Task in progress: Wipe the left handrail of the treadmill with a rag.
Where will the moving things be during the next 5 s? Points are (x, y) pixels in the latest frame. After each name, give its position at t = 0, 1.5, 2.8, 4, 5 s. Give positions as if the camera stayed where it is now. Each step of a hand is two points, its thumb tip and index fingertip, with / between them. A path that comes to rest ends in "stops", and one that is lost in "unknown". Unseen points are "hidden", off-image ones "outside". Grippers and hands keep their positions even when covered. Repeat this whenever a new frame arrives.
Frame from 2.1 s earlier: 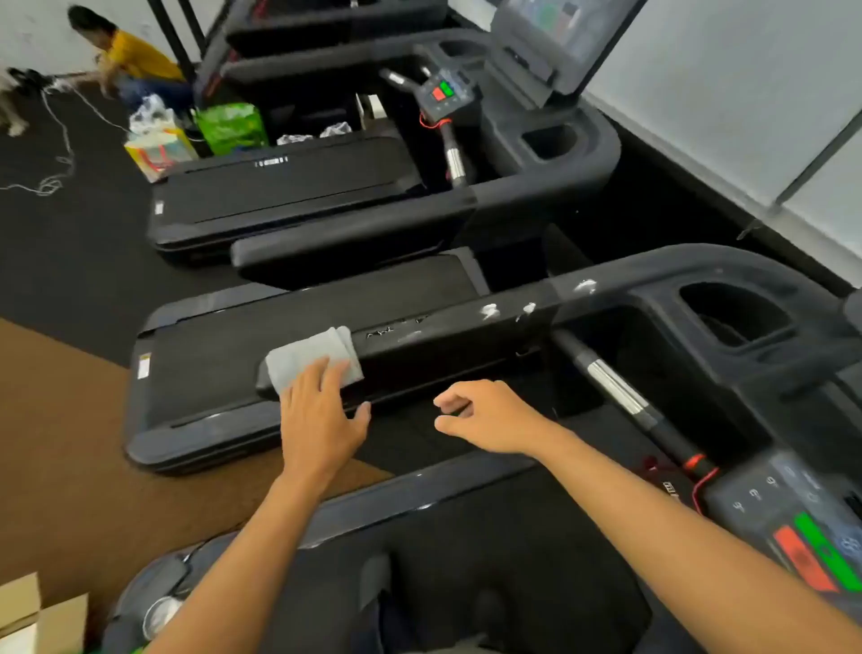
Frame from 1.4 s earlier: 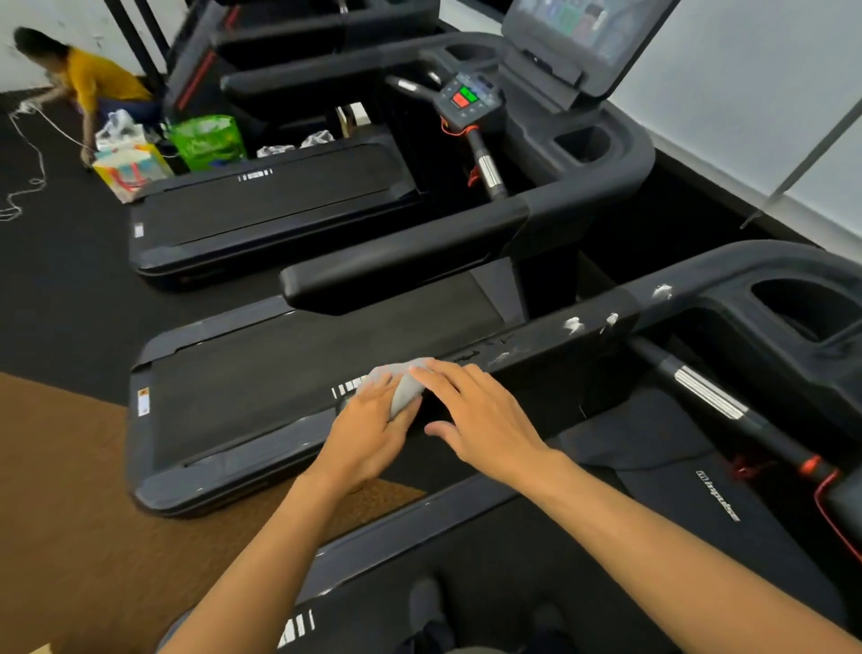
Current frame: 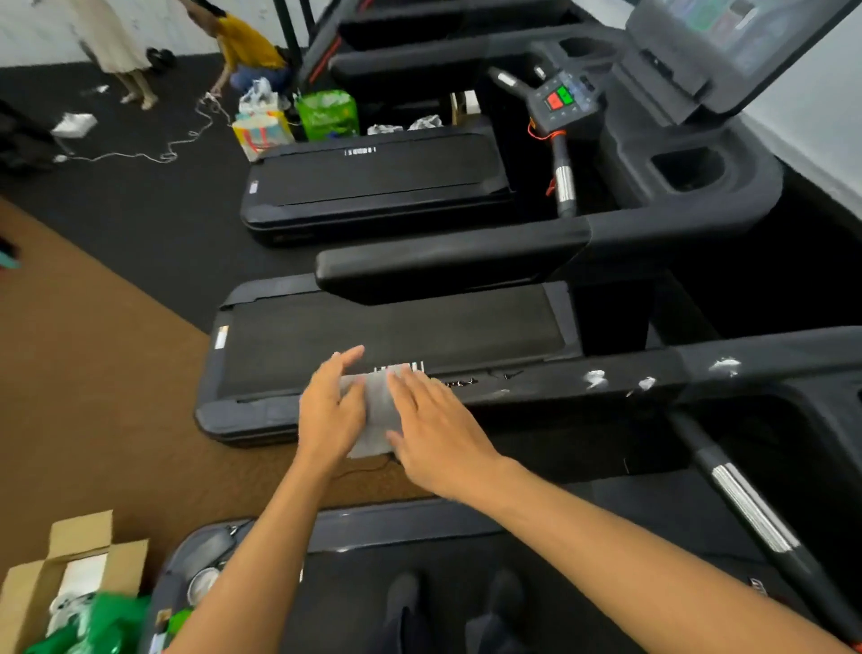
gray cloth rag: (373, 414) (464, 382) (492, 368) (479, 340) (461, 385)
left hand: (354, 382)/(360, 354) (371, 368)/(374, 386) (385, 372)/(385, 370) (464, 351)/(465, 335) (432, 406)/(447, 396)
right hand: (388, 427)/(395, 364) (467, 363)/(476, 378) (485, 337)/(485, 358) (512, 319)/(507, 310) (469, 413)/(462, 399)

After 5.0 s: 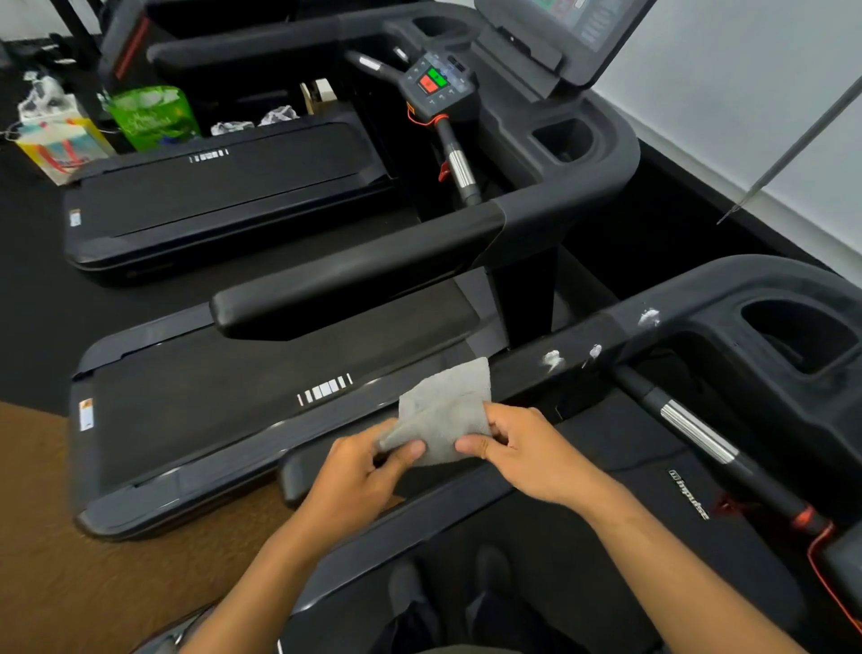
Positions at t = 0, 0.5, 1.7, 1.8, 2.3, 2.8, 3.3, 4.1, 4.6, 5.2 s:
gray cloth rag: (443, 411) (447, 396) (443, 387) (449, 403) (509, 382) (678, 293) (617, 325) (564, 309) (567, 345) (510, 332)
left hand: (420, 445)/(432, 428) (433, 374)/(404, 384) (438, 456)/(389, 370) (442, 465)/(391, 369) (438, 450)/(386, 361) (522, 393)/(456, 323) (523, 369)/(460, 314) (508, 356)/(455, 328) (507, 358)/(457, 332) (492, 348)/(457, 339)
right hand: (459, 439)/(447, 426) (460, 383)/(487, 384) (474, 398)/(465, 376) (468, 419)/(443, 369) (543, 409)/(499, 359) (695, 316)/(699, 273) (592, 338)/(593, 309) (569, 305)/(578, 319) (554, 378)/(539, 337) (511, 331)/(525, 345)

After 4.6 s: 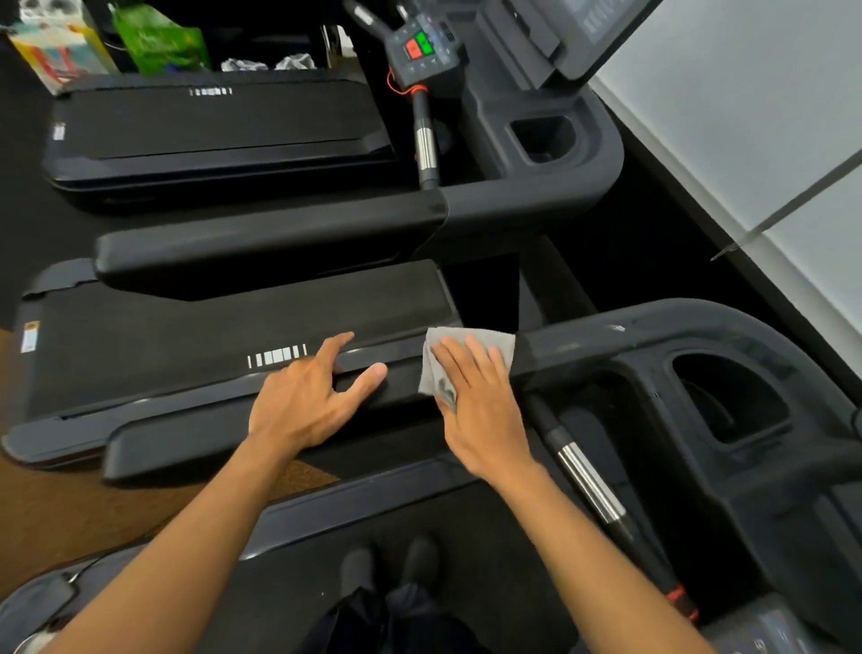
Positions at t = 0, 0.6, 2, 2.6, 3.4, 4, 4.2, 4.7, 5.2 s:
gray cloth rag: (465, 363) (413, 336) (478, 365) (489, 361) (402, 391) (471, 364) (595, 337) (560, 339) (659, 317)
left hand: (378, 366)/(349, 326) (363, 352)/(349, 334) (255, 320)/(303, 333) (167, 342)/(219, 352) (171, 340)/(215, 364) (395, 346)/(383, 336) (453, 363)/(430, 345) (502, 335)/(475, 346) (492, 337)/(472, 350)
right hand: (444, 396)/(437, 349) (412, 336)/(430, 353) (455, 388)/(475, 342) (473, 389)/(490, 339) (420, 420)/(390, 368) (475, 405)/(463, 344) (595, 375)/(587, 321) (541, 371)/(553, 318) (635, 337)/(641, 300)

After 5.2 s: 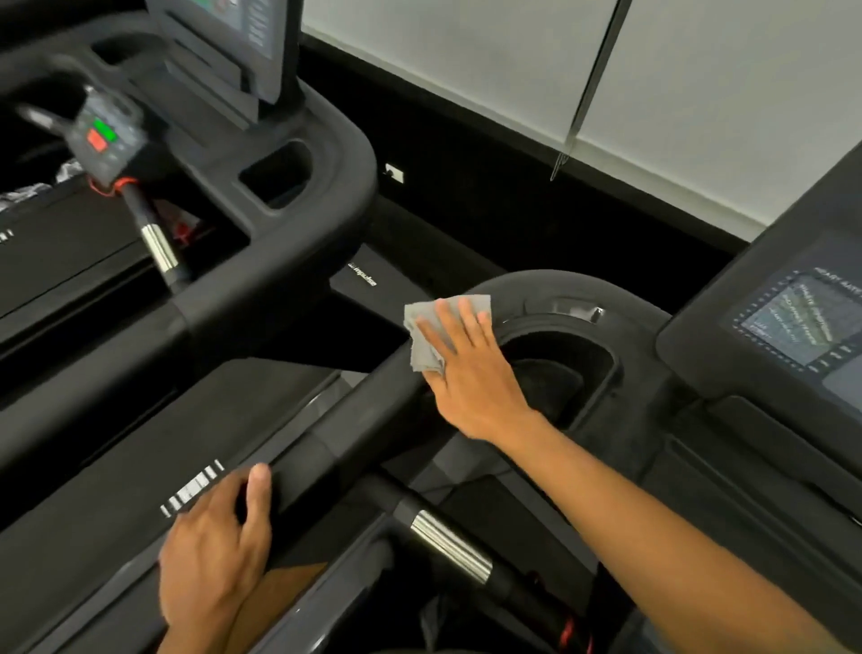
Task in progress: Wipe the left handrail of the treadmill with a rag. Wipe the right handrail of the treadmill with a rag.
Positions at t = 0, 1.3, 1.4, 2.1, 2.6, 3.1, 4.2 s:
gray cloth rag: (446, 332) (481, 304) (528, 284) (490, 287) (636, 301) (456, 307) (319, 428)
left hand: (259, 471)/(262, 482) (308, 439)/(303, 455) (308, 438)/(302, 458) (307, 425)/(305, 445) (309, 426)/(302, 445) (302, 429)/(300, 478) (305, 446)/(339, 406)
right hand: (429, 369)/(425, 320) (473, 332)/(464, 292) (510, 307)/(512, 268) (461, 306)/(473, 271) (612, 315)/(655, 293) (430, 333)/(436, 296) (371, 418)/(386, 388)

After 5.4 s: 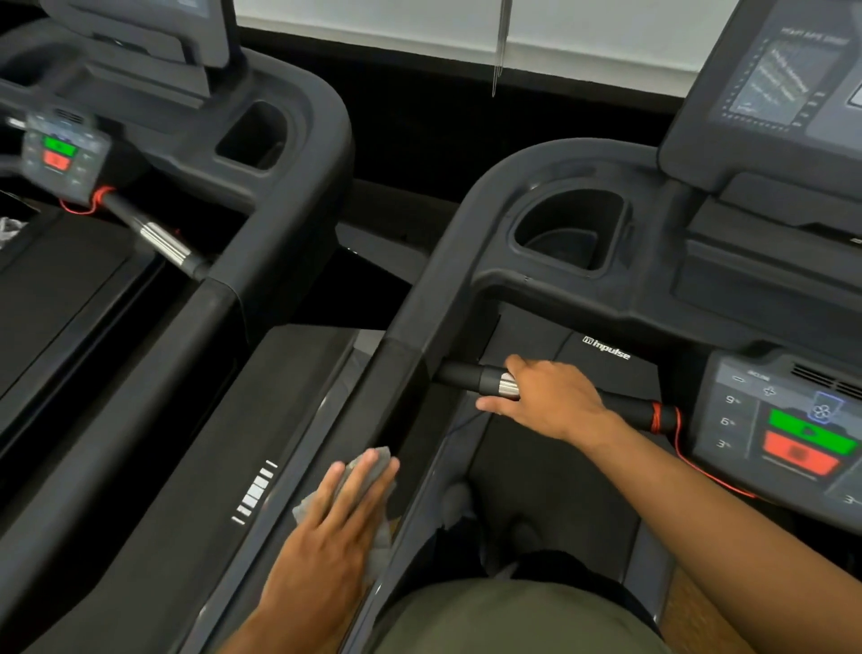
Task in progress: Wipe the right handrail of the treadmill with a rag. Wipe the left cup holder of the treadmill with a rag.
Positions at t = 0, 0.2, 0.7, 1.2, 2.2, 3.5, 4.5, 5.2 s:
gray cloth rag: (346, 512) (383, 473) (352, 513) (390, 422) (459, 253) (591, 299) (647, 275) (646, 194)
left hand: (300, 527)/(317, 470) (393, 486)/(421, 432) (361, 540)/(383, 474) (398, 453)/(412, 387) (487, 252)/(446, 235) (629, 288)/(575, 298) (692, 290)/(665, 255) (679, 211)/(680, 188)
right hand: (479, 399)/(514, 380) (480, 398)/(513, 376) (483, 399)/(515, 374) (483, 399)/(516, 375) (548, 327)/(554, 335) (663, 322)/(671, 292) (712, 296)/(700, 284) (699, 289)/(690, 284)

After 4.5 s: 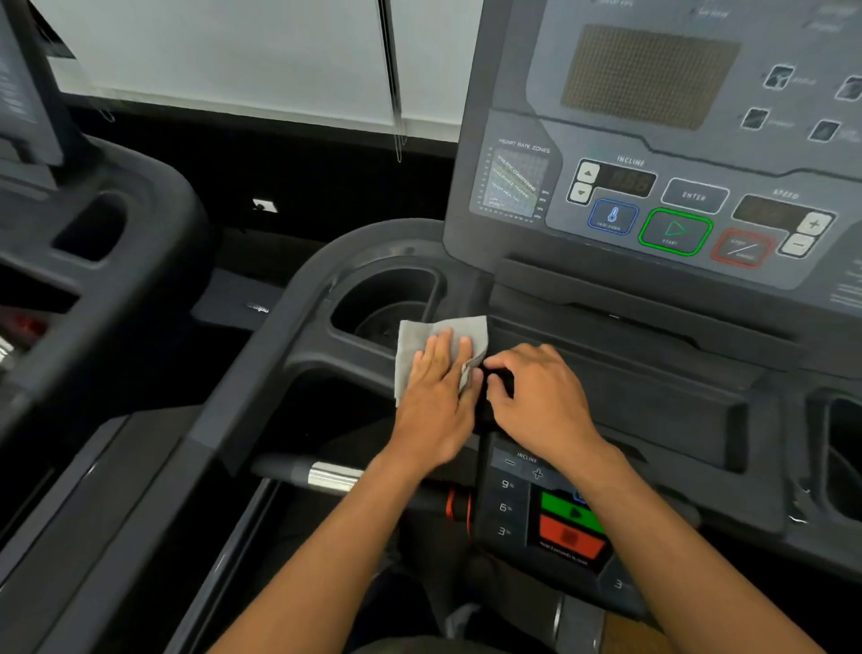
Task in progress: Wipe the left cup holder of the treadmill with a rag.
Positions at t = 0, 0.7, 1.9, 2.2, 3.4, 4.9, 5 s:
gray cloth rag: (439, 356) (456, 271) (456, 290) (390, 380) (424, 255) (398, 238) (362, 247)
left hand: (475, 371)/(460, 334) (482, 288)/(489, 264) (476, 316)/(476, 277) (408, 419)/(417, 373) (426, 280)/(438, 253) (403, 259)/(421, 235) (367, 267)/(384, 247)
right hand: (494, 375)/(490, 361) (485, 368)/(482, 362) (457, 357)/(475, 338) (419, 345)/(442, 324) (425, 375)/(447, 336) (417, 372)/(432, 336) (418, 372)/(433, 335)

